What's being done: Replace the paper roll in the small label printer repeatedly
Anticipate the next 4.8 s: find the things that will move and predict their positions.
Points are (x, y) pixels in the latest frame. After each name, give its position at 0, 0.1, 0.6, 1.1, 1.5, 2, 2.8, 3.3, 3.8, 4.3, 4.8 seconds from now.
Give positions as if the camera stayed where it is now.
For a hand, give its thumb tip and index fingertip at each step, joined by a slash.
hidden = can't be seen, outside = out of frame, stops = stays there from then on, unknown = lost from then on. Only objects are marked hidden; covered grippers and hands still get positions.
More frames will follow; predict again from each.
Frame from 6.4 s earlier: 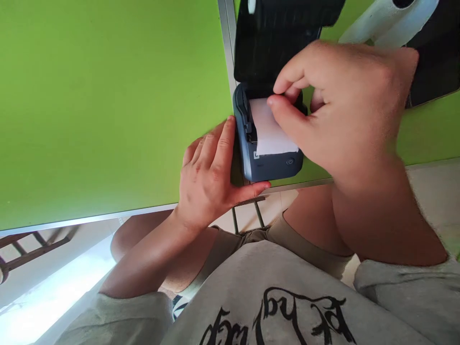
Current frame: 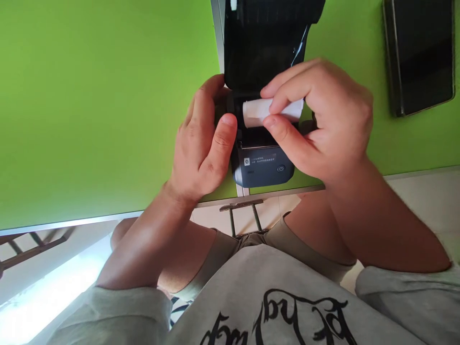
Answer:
thin paper roll with wide black core: (272, 111) (274, 106) (265, 118) (264, 118) (263, 115) (261, 130) (265, 148) (268, 160) stops
left hand: (240, 121)/(241, 83) (237, 120)/(237, 83) (263, 144)/(248, 93) (256, 140)/(253, 98) (255, 137)/(243, 82) (263, 157)/(240, 67) unknown
right hand: (270, 119)/(269, 119) (270, 118)/(274, 121) (261, 131)/(279, 134) (265, 131)/(267, 118) (271, 117)/(274, 120) (273, 151)/(275, 160) unknown

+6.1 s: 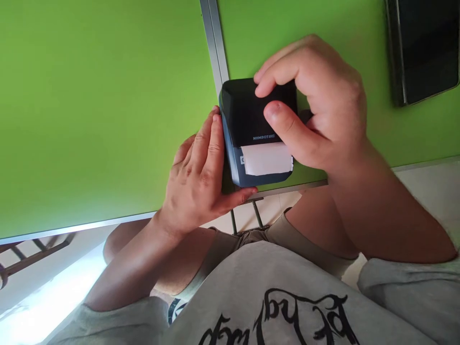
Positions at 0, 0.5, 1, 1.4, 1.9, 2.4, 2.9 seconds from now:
left hand: (259, 200)/(225, 107) (257, 207)/(228, 117) (255, 207)/(237, 120) (257, 199)/(245, 119) (255, 201)/(237, 124) (256, 203)/(231, 125) (257, 196)/(230, 126)
right hand: (267, 109)/(262, 108) (276, 111)/(261, 110) (251, 106)/(240, 95) (251, 121)/(244, 108) (264, 153)/(259, 103) (252, 108)/(258, 77) unknown

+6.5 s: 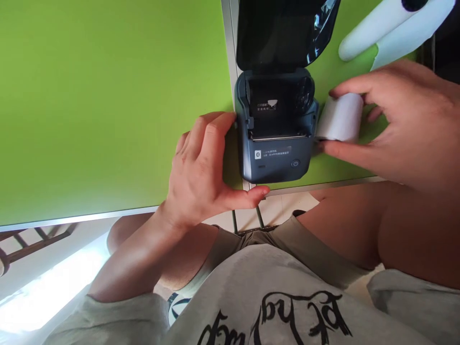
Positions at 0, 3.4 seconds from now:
small dark label printer with hinged lid: (276, 123) (296, 96)
left hand: (275, 199)/(242, 120) (277, 211)/(281, 128)
right hand: (318, 136)/(321, 99) (323, 183)/(300, 151)

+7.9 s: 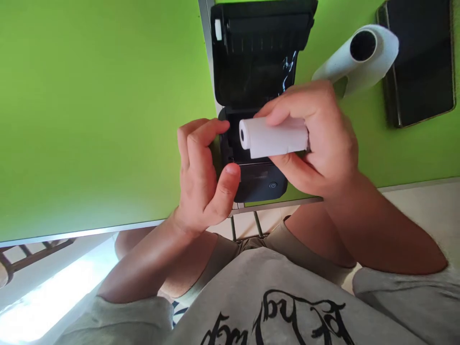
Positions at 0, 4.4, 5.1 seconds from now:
thicker white paper roll with narrow core: (275, 137) (261, 179) (264, 179)
left hand: (239, 173)/(235, 127) (257, 186)/(266, 126) (251, 182)/(230, 106)

